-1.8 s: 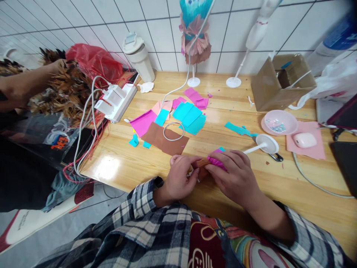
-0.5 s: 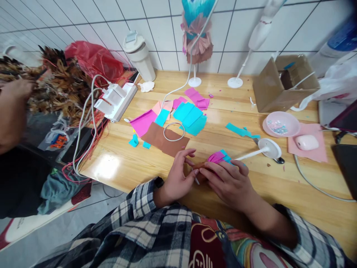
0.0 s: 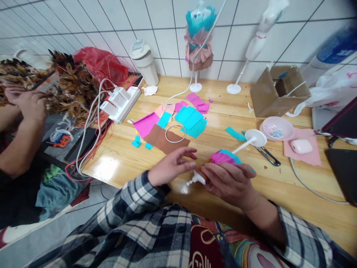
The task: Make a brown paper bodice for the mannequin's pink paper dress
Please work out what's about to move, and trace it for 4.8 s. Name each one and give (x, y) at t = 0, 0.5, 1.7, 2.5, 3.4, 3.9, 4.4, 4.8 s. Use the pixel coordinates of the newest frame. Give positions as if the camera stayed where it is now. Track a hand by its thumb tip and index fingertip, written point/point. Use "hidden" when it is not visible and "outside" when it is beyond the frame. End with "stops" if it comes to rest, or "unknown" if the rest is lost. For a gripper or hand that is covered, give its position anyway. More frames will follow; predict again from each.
mannequin with pink paper dress: (222, 159) (250, 151) (234, 143) (229, 143) (228, 155) (226, 153) (224, 144) (224, 142)
narrow brown paper strip: (204, 176) (258, 130) (236, 124) (233, 126) (230, 139) (229, 137) (225, 136) (226, 135)
left hand: (195, 165)/(196, 149) (268, 145)/(248, 100) (231, 147)/(239, 112) (232, 138)/(233, 101) (228, 146)/(236, 111) (228, 146)/(231, 121) (227, 145)/(228, 112) (234, 143)/(233, 113)
right hand: (207, 178)/(202, 170) (277, 122)/(253, 115) (247, 118)/(231, 116) (241, 131)/(229, 120) (244, 136)/(233, 132) (242, 139)/(233, 126) (241, 135)/(235, 120) (240, 136)/(231, 114)

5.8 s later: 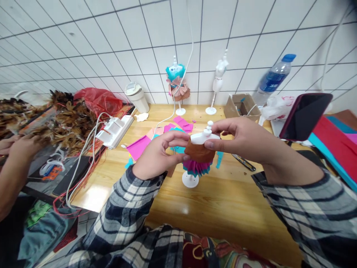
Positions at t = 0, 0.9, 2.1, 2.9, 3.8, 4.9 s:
mannequin with pink paper dress: (198, 161) (195, 160) (198, 191) (196, 203) (211, 153) (204, 151)
narrow brown paper strip: (200, 152) (196, 152) (217, 190) (194, 215) (170, 167) (191, 179)
left hand: (191, 160)/(190, 138) (187, 148)/(183, 137) (192, 223)/(199, 197) (182, 249)/(202, 249) (161, 164)/(160, 159) (189, 167)/(190, 156)
right hand: (202, 143)/(202, 142) (200, 147)/(196, 145) (211, 218)/(211, 182) (215, 195)/(188, 185) (232, 160)/(227, 144) (198, 202)/(193, 194)

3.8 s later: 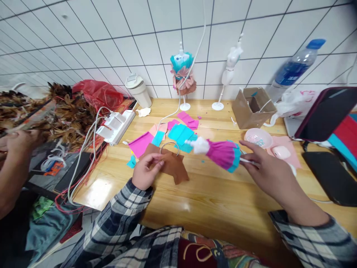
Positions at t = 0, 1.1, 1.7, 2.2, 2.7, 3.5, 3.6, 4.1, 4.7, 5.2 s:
mannequin with pink paper dress: (219, 153) (211, 150) stops
narrow brown paper strip: (174, 167) (196, 180) (197, 176) (196, 190) (196, 189) (195, 193) (195, 195) (200, 195) (204, 196) (207, 201)
thin white tape roll: (170, 150) (170, 150) (170, 150) (170, 150) (170, 150) (170, 150) (170, 150) (168, 152) (156, 139) (211, 163)
left hand: (165, 164)/(163, 158) (194, 167)/(196, 155) (194, 199)/(194, 196) (186, 192)/(188, 184) (189, 165)/(188, 164) (190, 165)/(189, 162) (180, 162)/(183, 159) (168, 156)/(167, 158) (153, 144)/(153, 142) (212, 175)/(209, 170)
right hand: (242, 161)/(237, 144) (204, 204)/(198, 195) (201, 206)/(202, 199) (210, 182)/(206, 180) (200, 165)/(200, 163) (203, 167)/(203, 169) (206, 168)/(206, 169) (199, 193)/(195, 184) (204, 193)/(200, 185) (223, 179)/(226, 173)

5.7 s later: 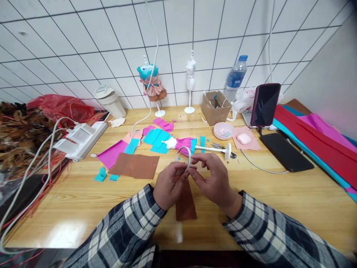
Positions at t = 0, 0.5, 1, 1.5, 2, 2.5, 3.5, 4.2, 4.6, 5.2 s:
thin white tape roll: (184, 159) (180, 157) (180, 159) (174, 159) (175, 157) (138, 153) (152, 149) stops
short piece of white tape: hidden hidden hidden (182, 168) (181, 168) (181, 169) (173, 168) stops
left hand: (188, 173)/(188, 169) (184, 171)/(187, 167) (182, 171)/(185, 167) (174, 168)/(177, 169) (173, 168)/(178, 167) (147, 156)/(146, 151) (170, 168)/(167, 165) (169, 168)/(167, 165) (170, 164)/(168, 162) (173, 166)/(170, 162)
right hand: (191, 168)/(192, 161) (191, 166)/(194, 168) (192, 167)/(190, 168) (191, 169)/(189, 172) (190, 170)/(187, 173) (188, 168)/(186, 171) (178, 166)/(178, 170) (179, 165)/(179, 169) (179, 166)/(180, 170) (182, 164)/(181, 171)

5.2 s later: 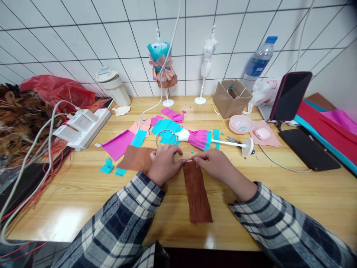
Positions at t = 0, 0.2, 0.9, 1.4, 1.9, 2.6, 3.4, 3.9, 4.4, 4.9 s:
narrow brown paper strip: (197, 192) (197, 192) (197, 189) (198, 190) (201, 189) (213, 195) (213, 195) (213, 195) (213, 195) (206, 192)
thin white tape roll: (166, 139) (166, 139) (166, 139) (166, 139) (162, 140) (194, 145) (196, 156) (187, 158) (159, 141) (156, 144)
short piece of white tape: hidden hidden hidden hidden hidden hidden hidden hidden (201, 151) (197, 159)
left hand: (185, 159)/(181, 155) (185, 160)/(181, 155) (181, 158)/(177, 155) (177, 152)/(174, 151) (155, 151)/(154, 149) (185, 158)/(183, 151) (191, 162)/(193, 166) (190, 164)/(190, 164) (167, 148)/(166, 146) (194, 177)/(199, 165)
right hand: (196, 158)/(194, 164) (199, 157)/(193, 156) (198, 164)/(189, 161) (197, 166)/(186, 160) (199, 163)/(190, 158) (200, 159)/(198, 149) (200, 158)/(200, 160) (198, 161)/(194, 162) (206, 152)/(201, 154) (200, 159)/(200, 152)

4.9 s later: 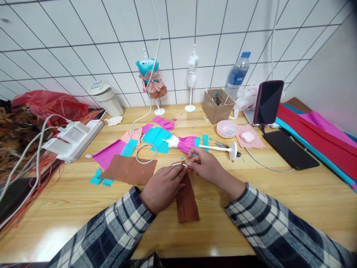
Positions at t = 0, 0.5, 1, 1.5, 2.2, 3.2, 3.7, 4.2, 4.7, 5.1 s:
narrow brown paper strip: (186, 197) (183, 189) (179, 186) (181, 186) (183, 186) (184, 199) (190, 211) (207, 187) (195, 184) (201, 186)
short piece of white tape: (176, 164) hidden hidden hidden hidden hidden (173, 172) (191, 158) (189, 160) (189, 160)
short piece of white tape: (186, 165) (182, 163) (182, 164) (181, 164) hidden hidden (178, 170) (197, 160) stops
left hand: (184, 183)/(189, 171) (185, 187)/(188, 171) (185, 188)/(187, 171) (185, 186)/(187, 171) (186, 187)/(187, 171) (178, 176)/(185, 169) (166, 162)/(167, 153) (190, 162)/(186, 165) (189, 165)/(189, 167) (189, 165)/(185, 170)
right hand: (189, 165)/(188, 158) (188, 159)/(186, 157) (187, 160)/(186, 158) (186, 159)/(184, 158) (186, 159)/(184, 157) (184, 158)/(182, 169) (183, 170)/(181, 171) (202, 161)/(201, 162) (200, 165)/(201, 167) (201, 156)/(199, 150)

